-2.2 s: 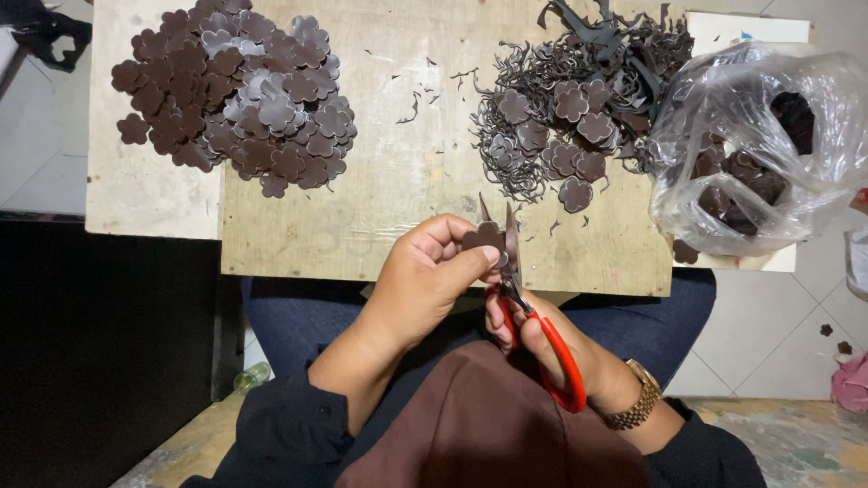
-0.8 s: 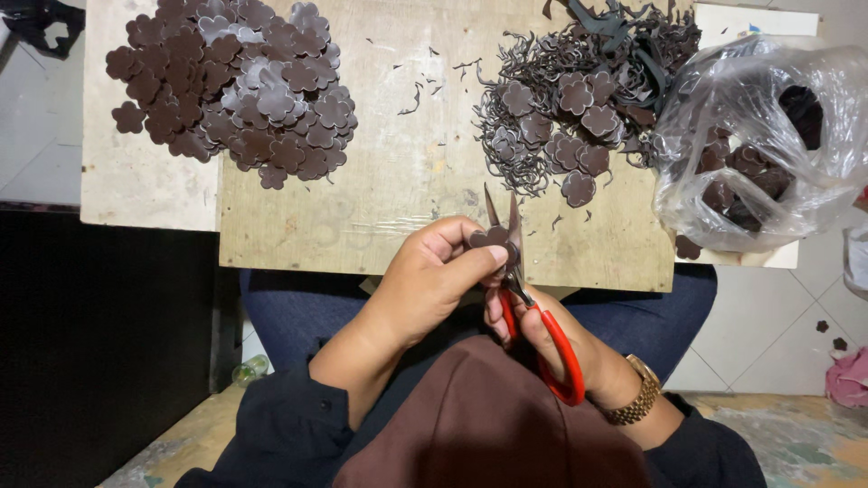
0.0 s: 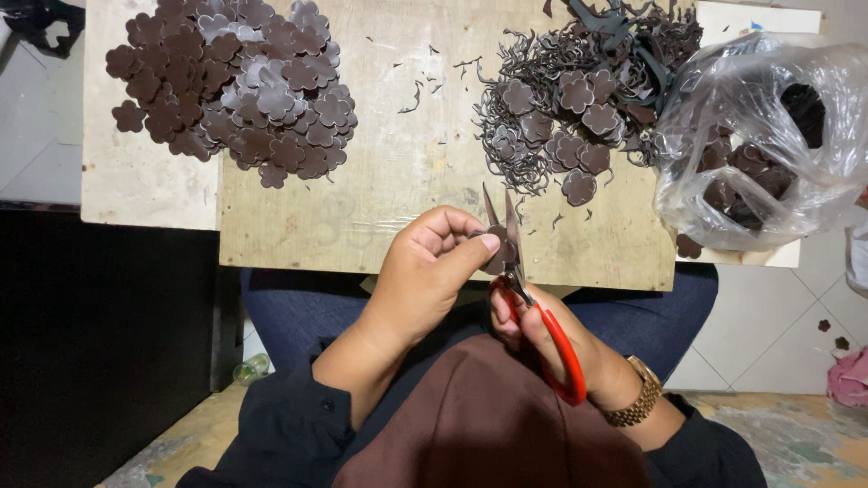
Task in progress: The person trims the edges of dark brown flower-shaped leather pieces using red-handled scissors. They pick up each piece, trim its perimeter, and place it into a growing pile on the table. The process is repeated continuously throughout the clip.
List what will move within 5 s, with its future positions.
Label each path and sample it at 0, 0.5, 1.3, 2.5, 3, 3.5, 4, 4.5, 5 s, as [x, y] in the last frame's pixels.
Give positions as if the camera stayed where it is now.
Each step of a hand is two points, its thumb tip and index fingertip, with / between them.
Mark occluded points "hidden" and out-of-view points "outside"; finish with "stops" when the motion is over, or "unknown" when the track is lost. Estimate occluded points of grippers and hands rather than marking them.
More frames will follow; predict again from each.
red-handled scissors: [517, 283] [515, 283] [514, 284] [510, 280] [514, 275] [517, 272] [541, 255] [566, 247] [632, 242]
dark brown leather flower piece: [496, 249] [494, 248] [494, 245] [476, 239] [463, 228] [467, 230] [451, 223] [304, 115] [304, 115]
left hand: [487, 242]/[486, 238] [485, 240]/[484, 236] [484, 239]/[481, 235] [470, 232]/[467, 228] [471, 244]/[481, 214] [461, 239]/[484, 216] [451, 218]/[459, 208] [310, 131]/[225, 103] [504, 237]/[464, 174]
right hand: [528, 311]/[500, 320] [529, 309]/[496, 322] [533, 322]/[499, 326] [517, 312]/[509, 327] [520, 303]/[505, 319] [523, 292]/[504, 312] [546, 267]/[526, 290] [569, 258]/[550, 281] [614, 253]/[602, 263]

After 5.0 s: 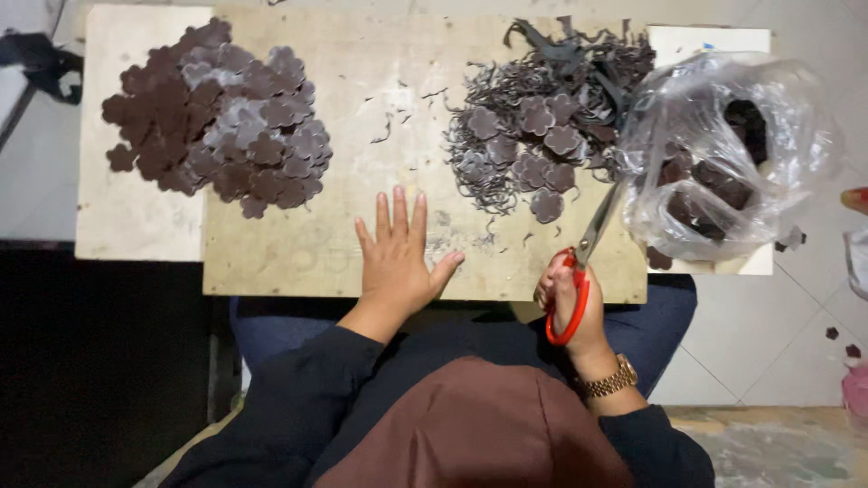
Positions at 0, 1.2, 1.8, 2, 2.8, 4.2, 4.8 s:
red-handled scissors: [580, 255] [629, 223] [611, 227] [541, 223] [450, 214] [553, 250] [543, 239]
dark brown leather flower piece: hidden [485, 197] [436, 210] [448, 213] [435, 206] [487, 235] [497, 233]
left hand: [459, 255]/[418, 197] [474, 195]/[473, 184] [434, 209]/[433, 195] [441, 213]/[441, 200] [426, 217]/[422, 213] [459, 242]/[477, 206] [479, 274]/[473, 207]
right hand: [563, 267]/[556, 277] [596, 217]/[588, 235] [575, 221]/[572, 235] [526, 227]/[542, 213] [474, 232]/[485, 207] [508, 262]/[524, 252] [507, 245]/[530, 231]

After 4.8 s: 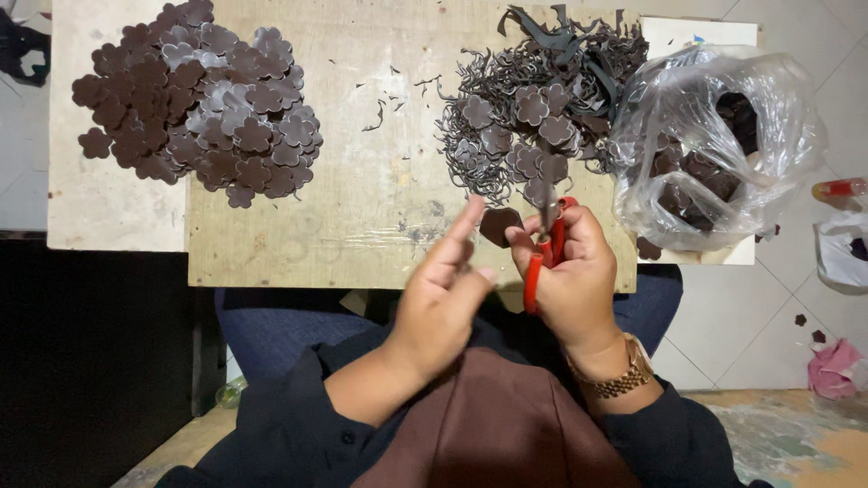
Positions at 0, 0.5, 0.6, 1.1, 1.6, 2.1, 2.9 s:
red-handled scissors: [547, 233] [559, 238] [555, 236] [543, 248] [516, 275] [490, 283] [488, 278]
dark brown leather flower piece: [500, 226] [474, 234] [476, 236] [466, 229] [453, 220] stops
left hand: [485, 268]/[479, 201] [452, 230]/[478, 204] [454, 231]/[481, 206] [467, 236]/[477, 222] [452, 228]/[448, 222] [454, 239]/[446, 231] [460, 232]/[450, 226]
right hand: [511, 238]/[533, 225] [511, 247]/[530, 244] [509, 246]/[531, 241] [506, 271]/[522, 251] [503, 310]/[489, 272] [491, 310]/[461, 284] [493, 299]/[466, 309]

